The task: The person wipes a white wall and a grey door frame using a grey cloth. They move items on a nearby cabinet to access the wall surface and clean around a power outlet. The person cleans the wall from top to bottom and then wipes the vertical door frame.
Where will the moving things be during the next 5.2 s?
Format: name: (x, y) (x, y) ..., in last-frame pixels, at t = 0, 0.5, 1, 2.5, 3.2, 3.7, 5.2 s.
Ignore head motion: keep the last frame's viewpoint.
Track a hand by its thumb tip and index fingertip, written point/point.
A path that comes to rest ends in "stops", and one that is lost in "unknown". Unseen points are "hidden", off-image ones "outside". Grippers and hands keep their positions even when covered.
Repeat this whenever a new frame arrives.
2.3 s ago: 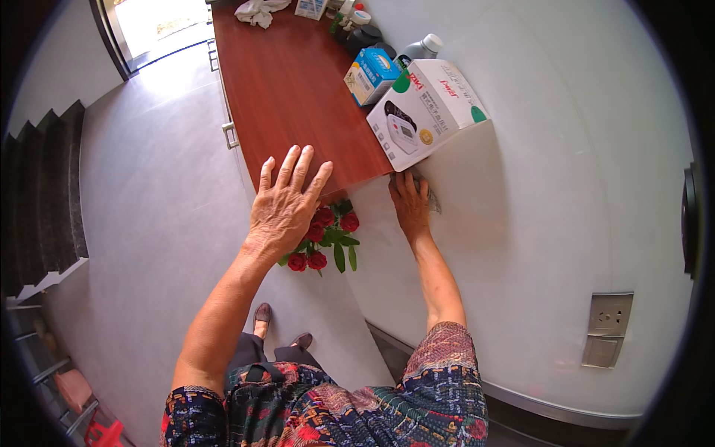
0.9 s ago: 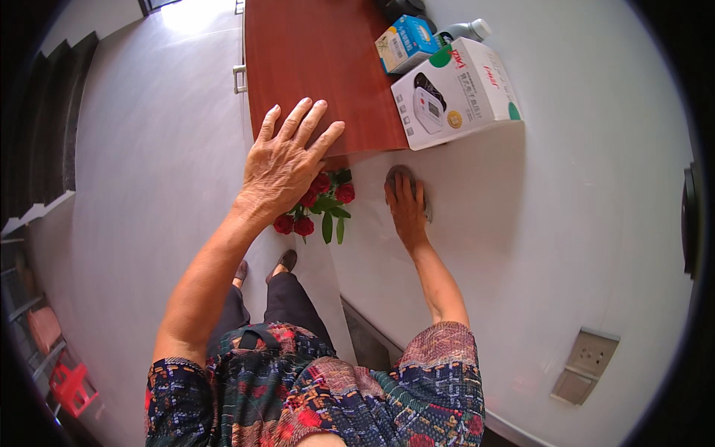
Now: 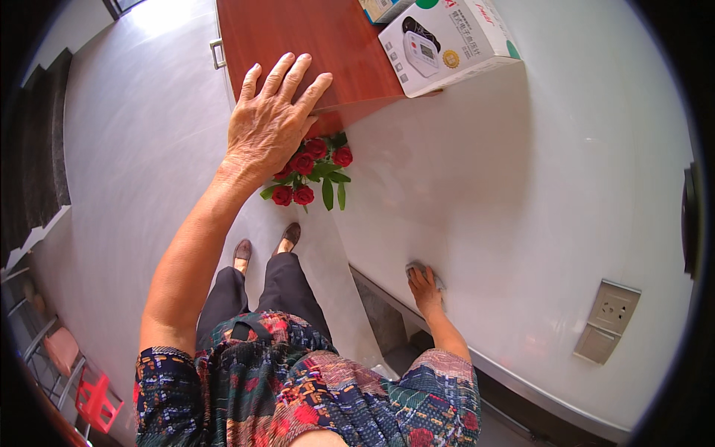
grey cloth: (423, 275) (399, 183) (380, 191) (437, 259) (531, 367) (489, 344) (629, 396)
right hand: (418, 290)/(412, 278) (392, 201)/(386, 186) (369, 206)/(367, 194) (427, 264)/(424, 250) (522, 367)/(537, 376) (494, 340)/(502, 356) unknown

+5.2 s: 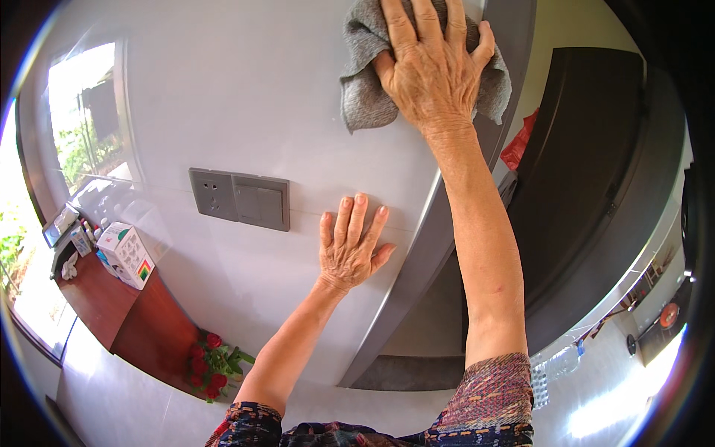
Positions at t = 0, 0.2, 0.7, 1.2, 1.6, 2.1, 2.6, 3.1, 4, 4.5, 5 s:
grey cloth: (413, 58) (400, 92) (422, 251) (451, 259) (399, 315) (409, 290) (416, 217) (385, 326) (453, 166) (446, 163) (437, 164)
left hand: (391, 243)/(380, 207) (393, 244)/(383, 209) (387, 238)/(385, 205) (391, 243)/(374, 201) (380, 241)/(358, 198) (434, 272)/(412, 227) (433, 269)/(419, 234) (433, 267)/(417, 230) (415, 270)/(412, 239) stops
right hand: (394, 53)/outside (386, 93)/(370, 60) (419, 251)/(432, 238) (457, 251)/(456, 231) (402, 306)/(396, 295) (411, 282)/(412, 255) (415, 194)/(417, 176) (389, 305)/(377, 299) (438, 148)/(457, 127) (441, 146)/(442, 125) (427, 151)/(434, 123)

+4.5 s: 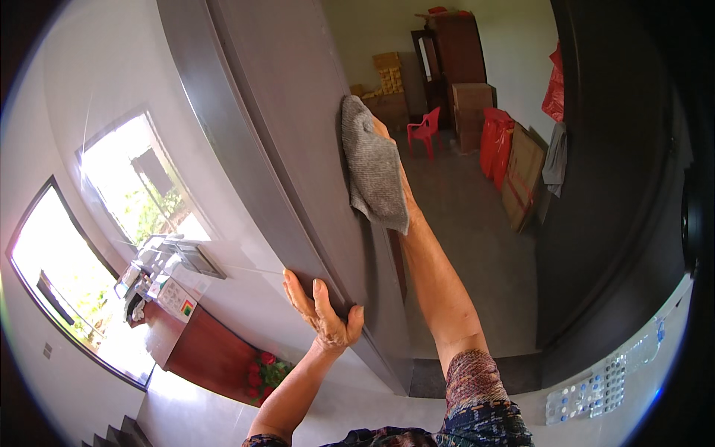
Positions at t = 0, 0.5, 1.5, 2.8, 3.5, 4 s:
grey cloth: (373, 165) (371, 168) (377, 159) (399, 332) (397, 258) (409, 348)
left hand: (356, 305)/(316, 278) (354, 306)/(312, 281) (354, 305)/(315, 281) (351, 307)/(296, 283) (363, 307)/(312, 283) (376, 298)/(348, 267)
right hand: (349, 150)/(357, 118) (347, 160)/(350, 121) (344, 143)/(359, 115) (396, 309)/(394, 304) (378, 233)/(379, 231) (402, 303)/(403, 294)

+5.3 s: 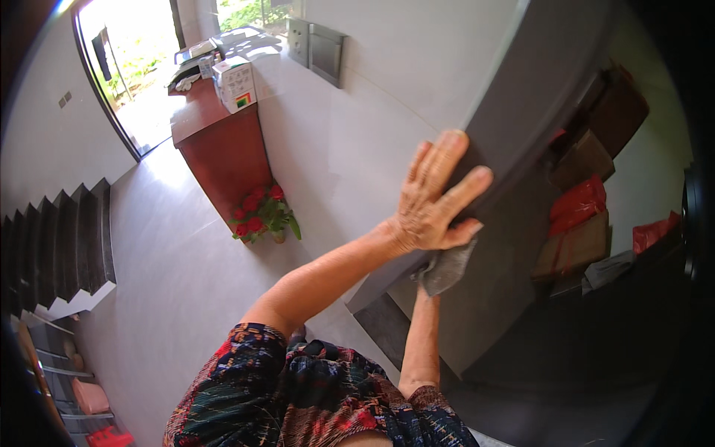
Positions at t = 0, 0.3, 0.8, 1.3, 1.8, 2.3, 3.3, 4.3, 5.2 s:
grey cloth: (447, 266) (435, 272) (458, 227) (423, 263) (405, 277) (441, 255) (426, 276) (401, 287) (363, 251)
left hand: (480, 224)/(483, 170) (456, 217)/(433, 159) (430, 236)/(388, 183) (435, 237)/(389, 183) (433, 226)/(403, 176) (448, 234)/(428, 178) (313, 316)/(314, 306) (355, 319)/(353, 310) (327, 324)/(323, 314)
right hand: (455, 239)/(458, 229) (415, 253)/(436, 231) (459, 210)/(478, 195) (437, 233)/(434, 228) (410, 251)/(398, 240) (456, 229)/(457, 203) (434, 262)/(444, 250) (400, 280)/(402, 270) (367, 253)/(363, 238)

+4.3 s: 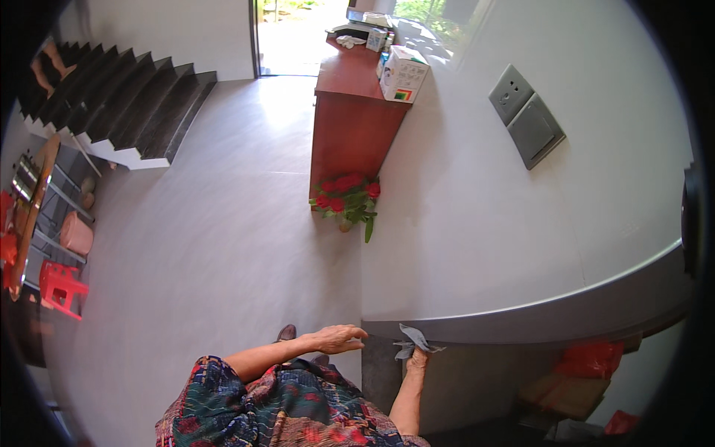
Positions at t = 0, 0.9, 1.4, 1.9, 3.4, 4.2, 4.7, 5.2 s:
grey cloth: (416, 341) (411, 294) (408, 321) (390, 365) (317, 241) (325, 272) (308, 267) (320, 286)
left hand: (361, 346)/(365, 337) (335, 335)/(337, 323) (296, 319)/(298, 308) (286, 315)/(291, 305) (295, 342)/(315, 310) (306, 329)/(320, 308) (291, 294)/(290, 275) (290, 294)/(290, 293)
right hand: (419, 335)/(427, 327) (412, 297)/(419, 283) (406, 323)/(408, 318) (389, 365)/(396, 364) (309, 237)/(313, 234) (321, 267)/(325, 260) (305, 260)/(306, 254) (331, 270)/(329, 264)

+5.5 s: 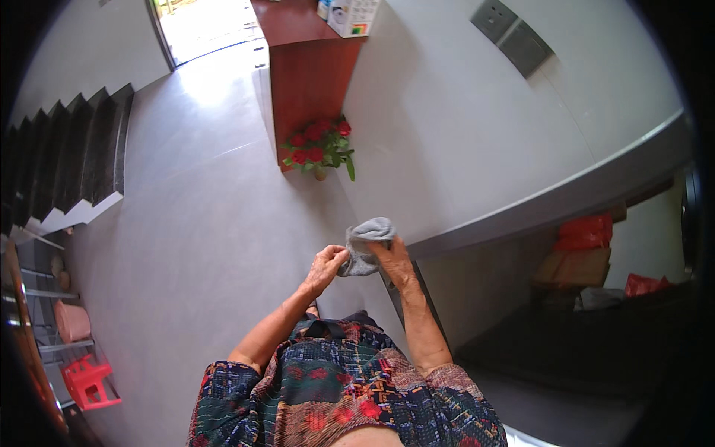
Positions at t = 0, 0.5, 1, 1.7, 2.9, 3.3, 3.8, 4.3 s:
grey cloth: (365, 244) (394, 275) (420, 276) (474, 208) (489, 190) (474, 113) (432, 55) (406, 156)
left hand: (345, 254)/(345, 252) (388, 267)/(403, 268) (416, 264)/(418, 253) (484, 212)/(471, 197) (510, 189)/(491, 161) (499, 111)/(476, 82) (453, 47)/(429, 31) (401, 129)/(388, 132)
right hand: (367, 242)/(368, 231) (395, 303)/(403, 270) (490, 294)/(500, 271) (481, 267)/(485, 245) (558, 204)/(564, 187) (563, 211)/(568, 200) (574, 229)/(581, 222) (586, 224)/(591, 219)

